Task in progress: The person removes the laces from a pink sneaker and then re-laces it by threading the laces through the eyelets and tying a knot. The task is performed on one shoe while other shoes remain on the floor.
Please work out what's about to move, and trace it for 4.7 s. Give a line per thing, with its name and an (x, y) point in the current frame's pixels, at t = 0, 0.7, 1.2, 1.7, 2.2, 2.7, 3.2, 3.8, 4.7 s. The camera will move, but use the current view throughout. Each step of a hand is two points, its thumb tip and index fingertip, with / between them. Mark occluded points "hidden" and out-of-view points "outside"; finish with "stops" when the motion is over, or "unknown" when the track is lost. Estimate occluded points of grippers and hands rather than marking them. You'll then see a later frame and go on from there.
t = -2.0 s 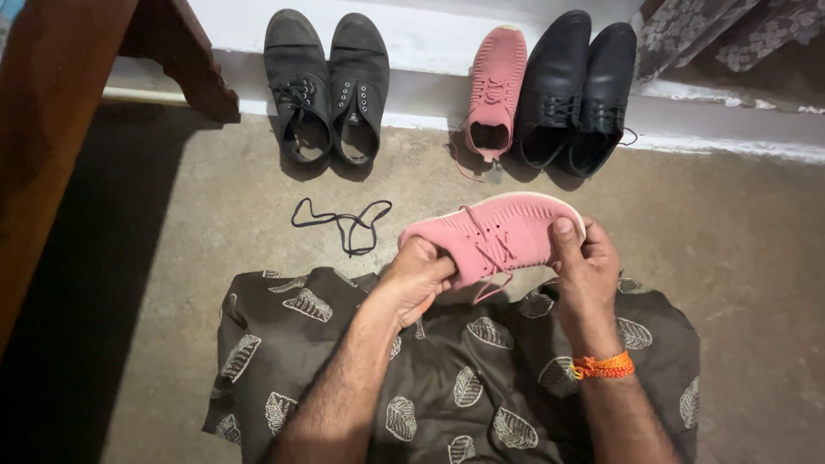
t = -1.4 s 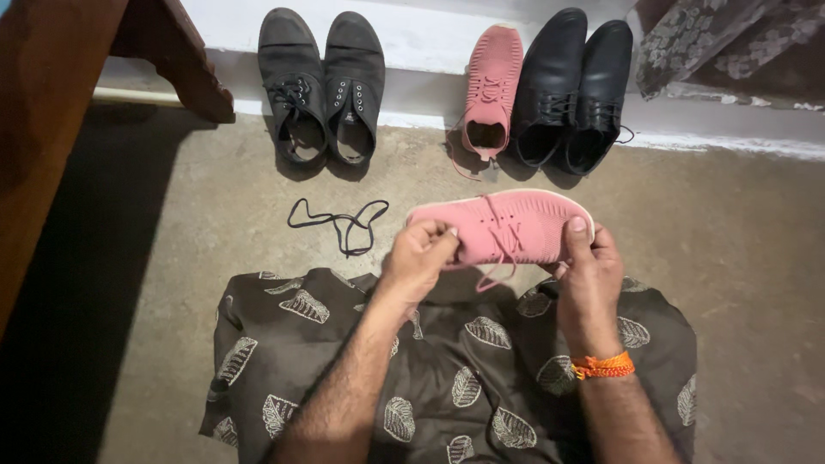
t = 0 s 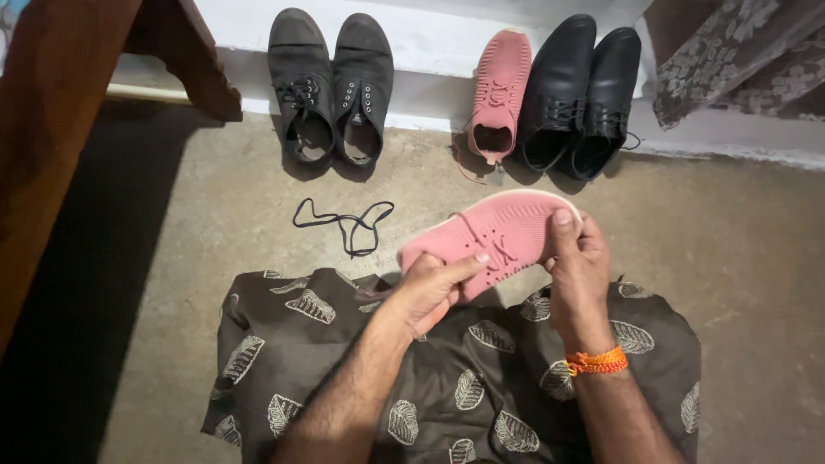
pink knit sneaker: (487, 240) (457, 226) (439, 211) (435, 211) (420, 218) (453, 225) (454, 222) (459, 224) (488, 240)
pink shoelace: (494, 251) (447, 222) (502, 237) (533, 224) (533, 235) (457, 256) (460, 232) (471, 232) (486, 250)
left hand: (475, 253)/(483, 250) (436, 223)/(453, 227) (406, 208)/(432, 194) (442, 246)/(438, 238) (435, 236)/(423, 247) (433, 229)/(436, 241) (439, 227)/(442, 244) (442, 245)/(440, 253) (458, 261)/(469, 251)
right hand: (564, 212)/(548, 212) (464, 223)/(466, 221) (612, 241)/(584, 243) (682, 244)/(686, 209) (671, 237)/(670, 225) (484, 257)/(485, 253) (461, 253)/(458, 248) (472, 249)/(475, 242) (548, 211)/(527, 218)

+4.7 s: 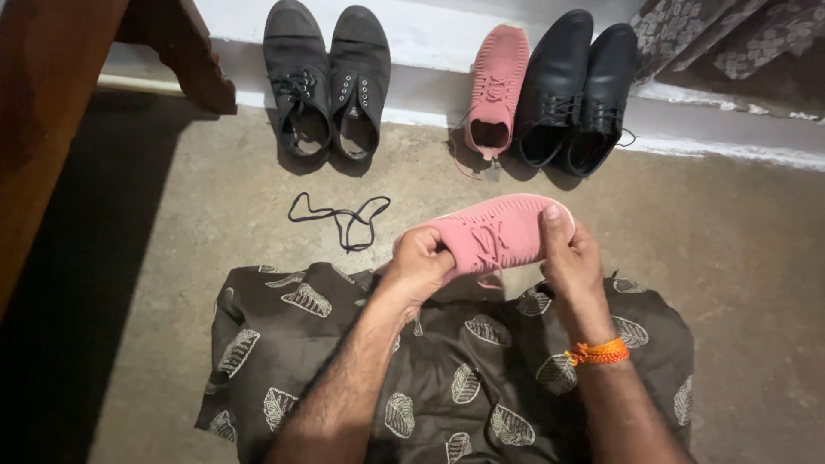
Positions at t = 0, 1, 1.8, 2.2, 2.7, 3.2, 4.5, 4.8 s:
pink knit sneaker: (490, 235) (578, 217) (503, 216) (491, 227) (499, 231) (500, 237) (509, 235) (511, 238)
pink shoelace: (487, 245) (444, 215) (498, 230) (492, 242) (496, 244) (501, 249) (513, 247) (508, 260)
left hand: (459, 255)/(471, 245) (344, 203)/(338, 197) (446, 219)/(454, 223) (474, 232)/(479, 224) (487, 261)/(487, 251) (465, 278)/(469, 271) (469, 258)/(476, 256) (473, 272)/(483, 265)
right hand: (550, 206)/(529, 213) (680, 215)/(642, 210) (585, 202)/(561, 195) (569, 207)/(543, 198) (576, 207)/(549, 210) (582, 216)/(550, 214) (607, 220)/(570, 211) (606, 225)/(567, 215)

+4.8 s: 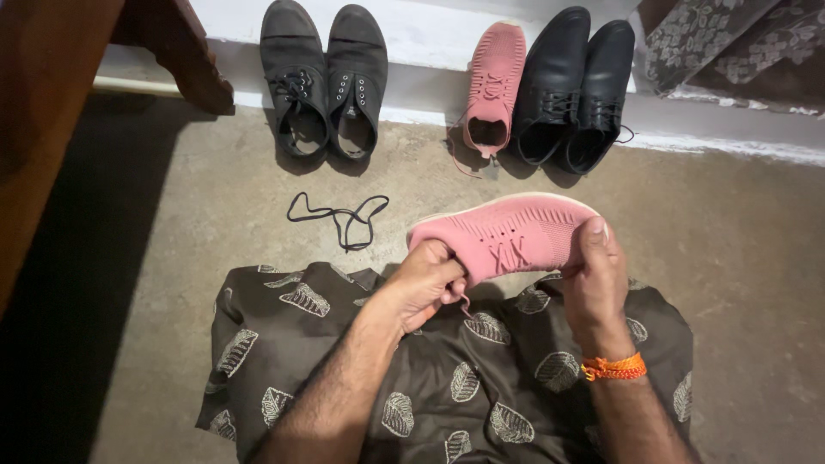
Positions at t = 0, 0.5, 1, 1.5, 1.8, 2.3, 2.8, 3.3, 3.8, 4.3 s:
pink knit sneaker: (505, 236) (507, 233) (558, 230) (536, 228) (493, 242) (468, 203) (483, 205) (470, 220) (480, 225) (480, 222)
pink shoelace: (503, 258) (507, 247) (477, 219) (490, 232) (501, 237) (471, 210) (488, 206) (495, 216) (483, 222) (477, 222)
left hand: (468, 270)/(478, 263) (455, 240)/(458, 240) (407, 211)/(402, 201) (430, 225)/(440, 222) (471, 281)/(474, 266) (452, 256)/(448, 242) (412, 268)/(416, 253) (466, 269)/(466, 258) (491, 272)/(490, 263) (473, 256)/(465, 256)
right hand: (600, 222)/(561, 212) (602, 220)/(569, 223) (659, 221)/(619, 213) (635, 195)/(598, 193) (533, 153)/(522, 167) (497, 243)/(497, 186) (514, 236)/(503, 205) (506, 237)/(505, 208) (492, 236)/(491, 227) (482, 242)/(485, 234)

